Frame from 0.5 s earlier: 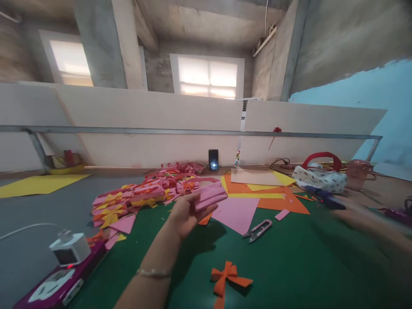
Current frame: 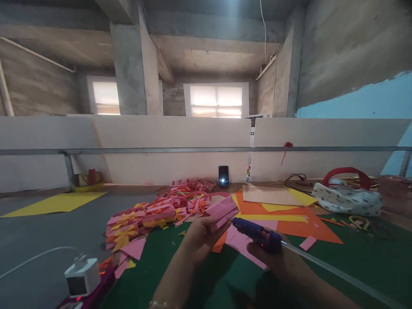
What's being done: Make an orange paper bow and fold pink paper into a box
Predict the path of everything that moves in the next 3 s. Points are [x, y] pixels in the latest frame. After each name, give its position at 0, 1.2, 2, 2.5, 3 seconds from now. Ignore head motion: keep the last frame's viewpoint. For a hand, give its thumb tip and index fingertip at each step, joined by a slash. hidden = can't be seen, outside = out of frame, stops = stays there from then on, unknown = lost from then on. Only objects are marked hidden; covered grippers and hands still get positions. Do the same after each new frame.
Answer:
blue hot glue gun: [259, 233] [260, 235] [261, 234] [261, 234] [343, 241]
folded pink paper box: [222, 211] [226, 216] [225, 216] [225, 216] [225, 220]
left hand: [222, 220]/[219, 213] [227, 240]/[229, 213] [225, 242]/[226, 216] [226, 242]/[229, 211] [223, 239]/[225, 214]
right hand: [250, 245]/[248, 242] [252, 245]/[252, 245] [252, 243]/[251, 246] [251, 246]/[250, 248] [346, 251]/[345, 243]

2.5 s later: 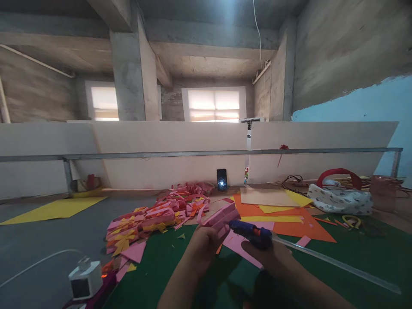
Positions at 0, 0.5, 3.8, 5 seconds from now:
orange paper bow: outside outside [234, 224] [224, 223]
blue hot glue gun: [254, 233] [331, 236] [352, 248] [352, 248]
folded pink paper box: [221, 217] [221, 221] [229, 220] [224, 227]
left hand: [222, 241]/[225, 212] [219, 239]/[221, 216] [229, 248]/[238, 216] [218, 223]/[220, 221]
right hand: [246, 244]/[245, 247] [334, 246]/[333, 239] [236, 228]/[238, 221] [256, 212]/[260, 218]

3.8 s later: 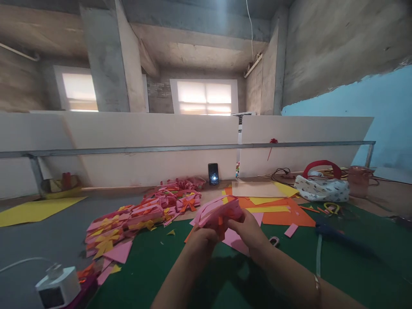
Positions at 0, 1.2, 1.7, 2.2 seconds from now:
orange paper bow: [223, 218] [213, 217] [156, 225] hidden
folded pink paper box: [219, 214] [215, 221] [147, 225] hidden
left hand: [218, 242]/[227, 210] [208, 218]/[210, 215] [147, 213]/[151, 214] unknown
right hand: [226, 221]/[228, 214] [246, 205]/[249, 210] [242, 205]/[248, 216] [240, 215]/[239, 216]

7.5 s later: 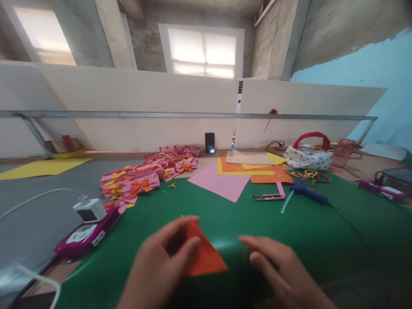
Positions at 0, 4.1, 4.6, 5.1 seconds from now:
small orange paper square: [203, 253] [168, 196] stops
large pink paper sheet: [220, 181] [221, 215] [220, 201] [219, 188]
left hand: [201, 236]/[198, 224] [207, 216]/[205, 210] [200, 194]/[203, 199] [196, 180]/[201, 180]
right hand: [248, 253]/[238, 242] [242, 200]/[240, 191] [237, 183]/[238, 189] [238, 173]/[238, 177]

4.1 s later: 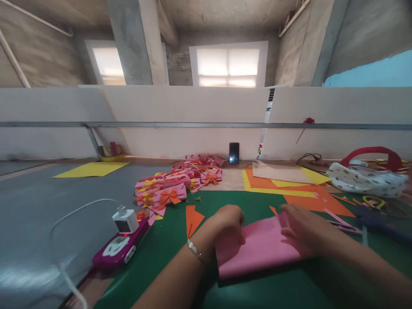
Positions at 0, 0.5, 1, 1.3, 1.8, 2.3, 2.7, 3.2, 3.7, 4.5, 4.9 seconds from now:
large pink paper sheet: [259, 246] [256, 227] [254, 210] [256, 201] [254, 201] [255, 204] [252, 204] [253, 206] [249, 221] [253, 220] [245, 222]
left hand: [241, 245]/[239, 237] [233, 216]/[235, 222] [229, 198]/[234, 199] [224, 193]/[223, 187] [222, 189]/[224, 189] [220, 197]/[225, 198] [229, 194]/[230, 197] [230, 191]/[231, 193] [223, 210]/[227, 211] [254, 213]/[249, 205] [267, 219]/[254, 206]
right hand: [284, 229]/[278, 216] [275, 206]/[277, 214] [277, 194]/[276, 199] [280, 186]/[279, 193] [278, 188]/[278, 194] [280, 184]/[277, 191] [279, 186]/[276, 193] [280, 186]/[279, 193] [273, 204]/[273, 209] [265, 206]/[264, 210] [265, 208]/[264, 209]

